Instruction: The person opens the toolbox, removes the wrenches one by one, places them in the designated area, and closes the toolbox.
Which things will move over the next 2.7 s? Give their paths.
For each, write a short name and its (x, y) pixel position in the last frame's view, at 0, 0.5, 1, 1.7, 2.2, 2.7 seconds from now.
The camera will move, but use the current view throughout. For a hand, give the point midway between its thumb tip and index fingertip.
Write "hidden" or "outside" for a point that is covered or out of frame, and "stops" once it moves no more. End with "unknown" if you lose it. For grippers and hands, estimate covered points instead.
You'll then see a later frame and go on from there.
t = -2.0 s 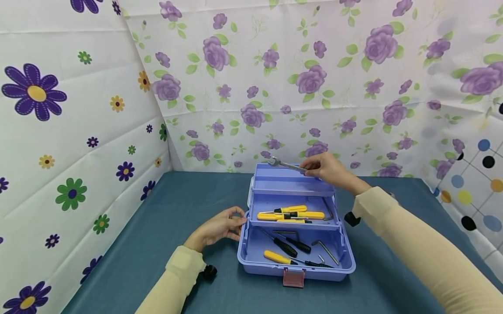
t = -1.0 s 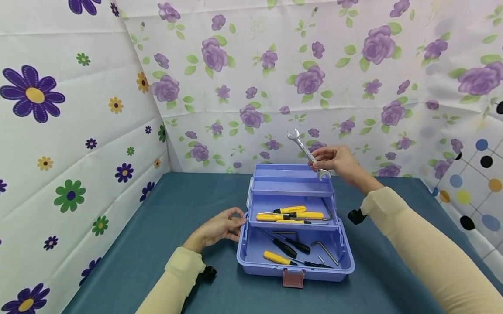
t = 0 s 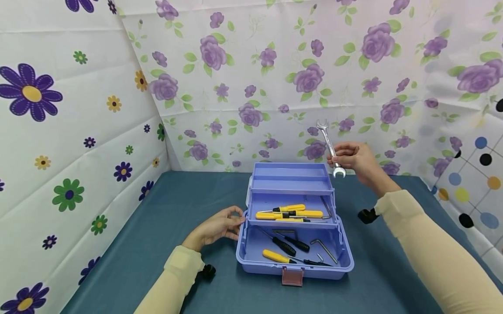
large silver open-end wrench: (331, 149) (343, 150) (355, 155) (365, 164) (369, 175) (376, 186)
right hand: (326, 153) (338, 155) (349, 159) (359, 169) (361, 178) (368, 188)

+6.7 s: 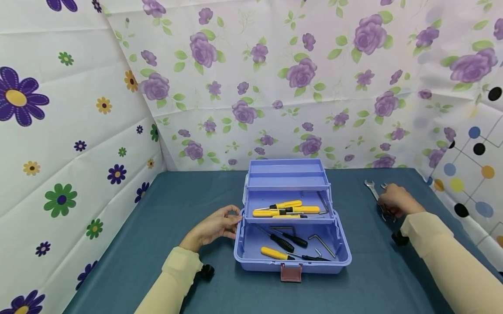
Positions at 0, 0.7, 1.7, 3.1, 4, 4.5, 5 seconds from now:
left hand: (240, 214) (240, 215) (240, 215) (236, 202) (239, 184) (241, 180) (242, 180)
right hand: (375, 203) (372, 196) (345, 184) (333, 182) (326, 179) (324, 178) (321, 179)

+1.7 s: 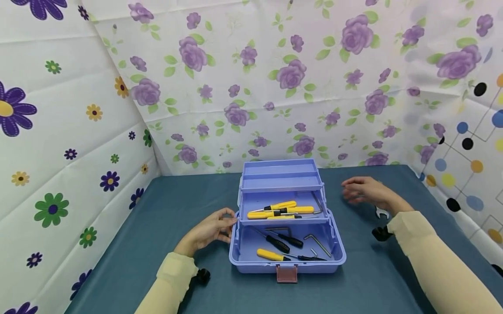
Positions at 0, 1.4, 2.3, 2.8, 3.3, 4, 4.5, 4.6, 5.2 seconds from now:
left hand: (235, 217) (230, 205) (233, 186) (235, 182) (237, 182) (238, 181) (238, 180) (238, 179) (237, 176)
right hand: (338, 183) (327, 181) (320, 178) (318, 178) (315, 179) (315, 179) (314, 175) (314, 174) (315, 171)

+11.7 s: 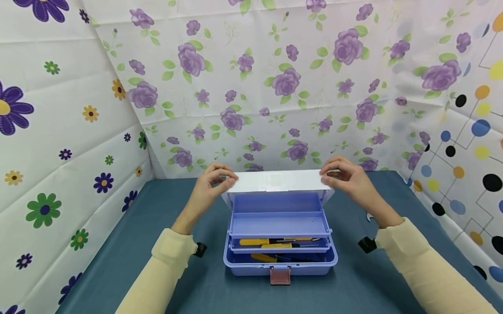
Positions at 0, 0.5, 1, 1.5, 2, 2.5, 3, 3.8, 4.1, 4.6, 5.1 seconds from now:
purple toolbox with white lid: (279, 222) (280, 225) (279, 226) (279, 227) (279, 229) (279, 232) (279, 233) stops
left hand: (233, 179) (237, 183) (238, 189) (240, 197) (240, 203) (242, 215) (242, 226) (244, 237) (244, 242) (246, 251) (247, 250)
right hand: (318, 176) (317, 179) (316, 185) (316, 191) (316, 200) (316, 213) (318, 224) (318, 238) (317, 241) (317, 250) (316, 251)

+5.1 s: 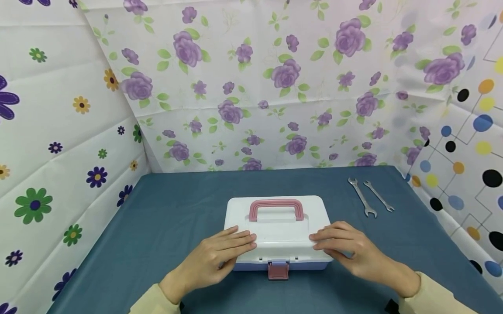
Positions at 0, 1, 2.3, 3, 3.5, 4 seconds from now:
right hand: (316, 248) (303, 253) (270, 285) (272, 283) (270, 289) (270, 278)

